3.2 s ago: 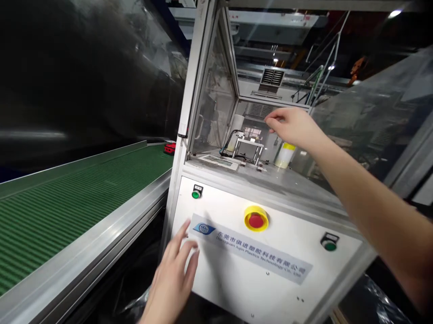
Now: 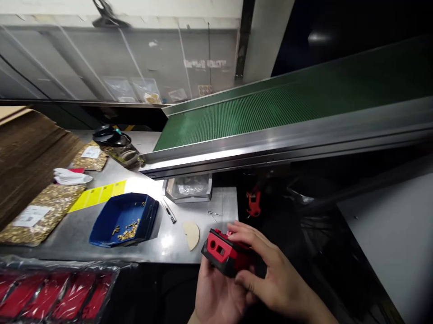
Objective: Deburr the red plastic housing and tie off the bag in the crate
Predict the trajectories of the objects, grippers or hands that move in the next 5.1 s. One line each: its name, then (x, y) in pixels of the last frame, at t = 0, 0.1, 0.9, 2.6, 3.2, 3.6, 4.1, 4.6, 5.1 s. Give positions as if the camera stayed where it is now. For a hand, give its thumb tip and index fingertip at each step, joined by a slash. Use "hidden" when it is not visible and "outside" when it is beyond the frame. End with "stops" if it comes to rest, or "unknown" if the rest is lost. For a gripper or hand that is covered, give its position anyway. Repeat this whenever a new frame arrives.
red and black plastic housing: (227, 254) (233, 254) (263, 247) outside outside outside outside outside outside
left hand: (213, 244)/(243, 247) (222, 246)/(248, 251) (244, 276)/(234, 224) outside outside outside outside outside outside
right hand: (240, 280)/(227, 240) (238, 280)/(228, 241) (269, 265)/(264, 240) (248, 295)/(247, 308) (255, 287)/(258, 314) (256, 286)/(252, 306) (256, 283)/(254, 303) (260, 285)/(257, 300) (266, 292)/(257, 297)

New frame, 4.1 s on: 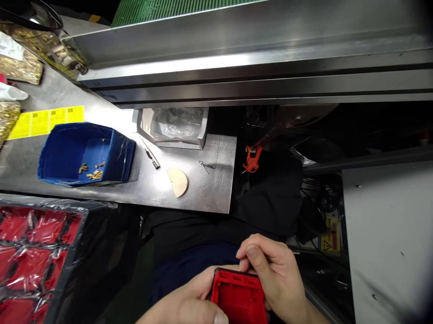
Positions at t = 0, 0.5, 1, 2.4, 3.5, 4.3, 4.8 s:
red and black plastic housing: (239, 300) (239, 299) (240, 297) (223, 247) (207, 283) (199, 279) (201, 285)
small metal nail clipper: (206, 166) (206, 166) (206, 166) (206, 166) (206, 166) (210, 205) (201, 254)
left hand: outside/(261, 299) outside/(257, 303) outside/(259, 299) (219, 252)/(221, 218) (187, 267)/(220, 234) (184, 286)/(216, 250) (194, 293)/(225, 254)
right hand: (245, 247)/(237, 263) (249, 249)/(241, 260) (255, 258)/(244, 262) (277, 212)/(280, 193) (218, 189)/(216, 187) (212, 212)/(214, 205) (211, 260)/(207, 256)

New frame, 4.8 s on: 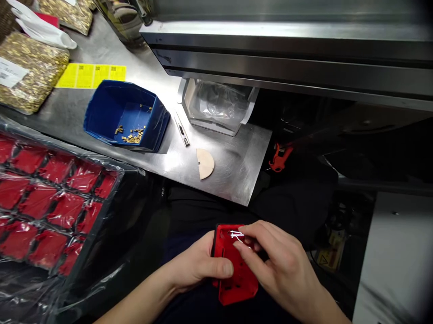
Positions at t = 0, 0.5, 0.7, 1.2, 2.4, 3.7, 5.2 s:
red and black plastic housing: (235, 265) (237, 268) (239, 269) (240, 268) (234, 267) (245, 236) (245, 238)
small metal nail clipper: (237, 236) (236, 237) (237, 239) (239, 237) (232, 168) stops
left hand: (235, 270)/(255, 242) (244, 277)/(256, 258) (248, 280)/(255, 263) (249, 276)/(253, 272) (214, 271)/(245, 225) (237, 203)/(244, 203) (234, 209)/(252, 212)
right hand: (243, 243)/(239, 238) (239, 245)/(236, 239) (240, 247)/(237, 240) (244, 242)/(239, 242) (229, 172)/(235, 166) (250, 267)/(239, 258) (246, 249)/(238, 250)

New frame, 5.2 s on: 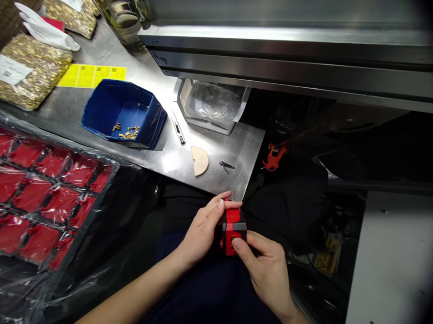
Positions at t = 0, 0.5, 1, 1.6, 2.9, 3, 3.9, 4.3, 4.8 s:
red and black plastic housing: (233, 230) (232, 232) (229, 227) (230, 227) (235, 218) (224, 225) (184, 241) (191, 237) (191, 237)
beige half-round pad: (200, 160) (200, 160) (200, 160) (200, 160) (200, 160) (200, 160) (200, 184) (192, 238) (203, 238)
left hand: (223, 202)/(241, 206) (233, 218)/(243, 206) (226, 200)/(238, 208) (223, 209)/(233, 192) (201, 213)/(221, 187) (195, 204)/(223, 191) (176, 209)/(187, 214) (189, 206)/(202, 213) (190, 208)/(204, 214)
right hand: (234, 240)/(227, 242) (235, 236)/(231, 250) (239, 229)/(228, 228) (235, 223)/(228, 216) unknown

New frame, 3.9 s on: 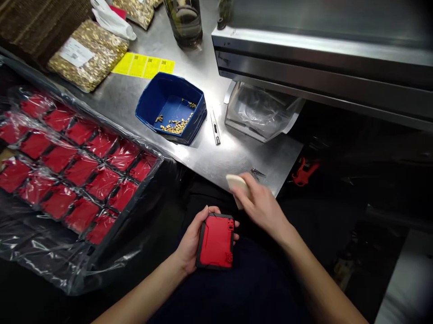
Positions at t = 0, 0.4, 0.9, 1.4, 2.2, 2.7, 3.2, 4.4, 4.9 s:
red and black plastic housing: (216, 241) (220, 238) (220, 239) (220, 237) (219, 235) (222, 237) (222, 236) (204, 227) (200, 219)
beige half-round pad: (237, 187) (224, 239) (234, 241) (226, 231) (225, 229) (226, 242) (237, 242) (236, 163) (236, 163)
orange air blow gun: (304, 172) (304, 172) (304, 172) (304, 172) (304, 172) (304, 172) (304, 172) (303, 172) (300, 186)
left hand: (210, 207)/(219, 214) (221, 207)/(231, 215) (222, 208)/(233, 217) (224, 207)/(232, 219) (223, 206)/(231, 217) (225, 206)/(234, 217) (225, 204)/(235, 217) (197, 202)/(212, 200) (193, 196)/(207, 196)
right hand: (235, 191)/(236, 188) (232, 249)/(234, 249) (233, 248)/(237, 252) (234, 244)/(238, 247) (233, 241)/(238, 244) (233, 245)/(240, 248) (236, 243)/(241, 245) (308, 170)/(300, 163) (311, 187)/(300, 175)

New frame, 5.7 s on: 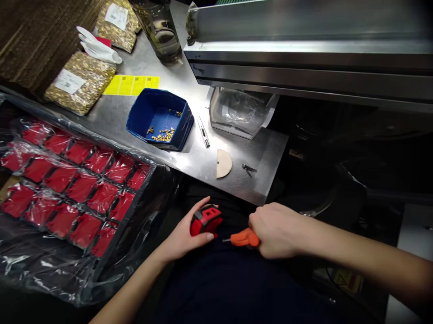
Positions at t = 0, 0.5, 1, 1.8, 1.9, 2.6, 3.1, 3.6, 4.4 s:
red and black plastic housing: (206, 221) (203, 215) (208, 226) (251, 185) (249, 187) (255, 175) stops
orange air blow gun: (244, 238) (256, 235) (291, 215) (293, 158) (300, 157) stops
small clear plastic bag: hidden hidden hidden hidden hidden hidden (240, 115) (255, 195) (213, 215)
left hand: (213, 234)/(211, 198) (206, 216)/(188, 189) (214, 239)/(220, 204) (255, 180)/(249, 178) (252, 180)/(244, 178) (249, 162)/(247, 149) (235, 115)/(240, 115) (259, 184)/(240, 195) (208, 215)/(193, 227)
right hand: (263, 242)/(268, 241) (270, 237)/(280, 238) (303, 214)/(295, 214) (298, 161)/(294, 154) (281, 163)/(279, 161) (293, 169)/(289, 167) (291, 190)/(283, 190) (263, 187)/(273, 197) (250, 213)/(246, 211)

